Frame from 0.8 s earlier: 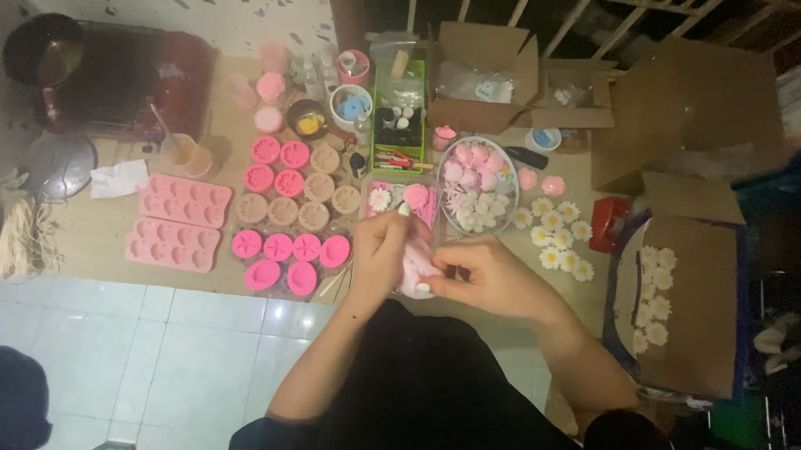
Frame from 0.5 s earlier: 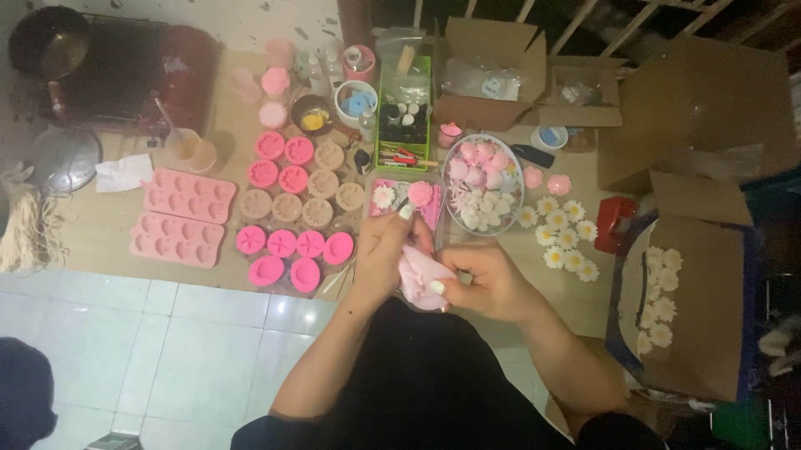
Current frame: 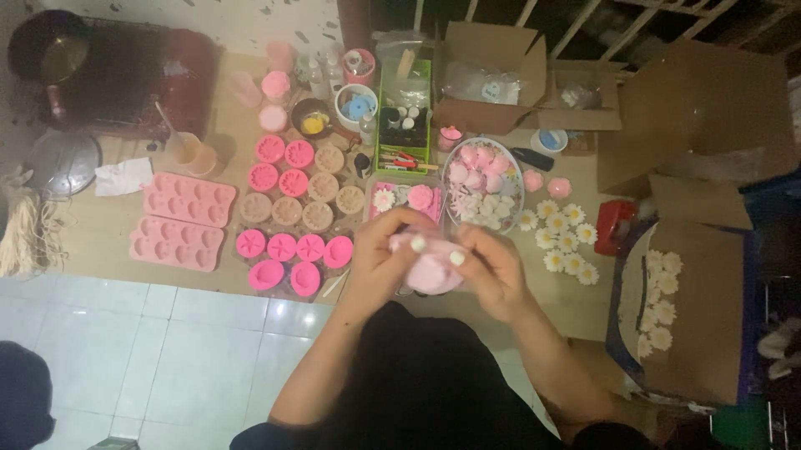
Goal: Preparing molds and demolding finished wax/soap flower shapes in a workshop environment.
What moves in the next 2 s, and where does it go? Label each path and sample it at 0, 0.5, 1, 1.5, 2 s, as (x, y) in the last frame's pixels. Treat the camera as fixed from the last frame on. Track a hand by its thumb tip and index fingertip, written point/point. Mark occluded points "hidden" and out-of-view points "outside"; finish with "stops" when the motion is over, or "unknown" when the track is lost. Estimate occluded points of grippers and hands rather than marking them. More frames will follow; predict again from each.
pale pink flexible silicone mold: (428, 266) (440, 267) (441, 276) (443, 255) (437, 245)
left hand: (417, 234)/(427, 232) (419, 253)/(428, 240) (423, 267)/(424, 255) (434, 270)/(422, 262) (414, 255)/(426, 242)
right hand: (454, 258)/(460, 269) (468, 252)/(471, 246) (468, 250)/(467, 244) (460, 240)/(459, 228) (438, 281)/(445, 227)

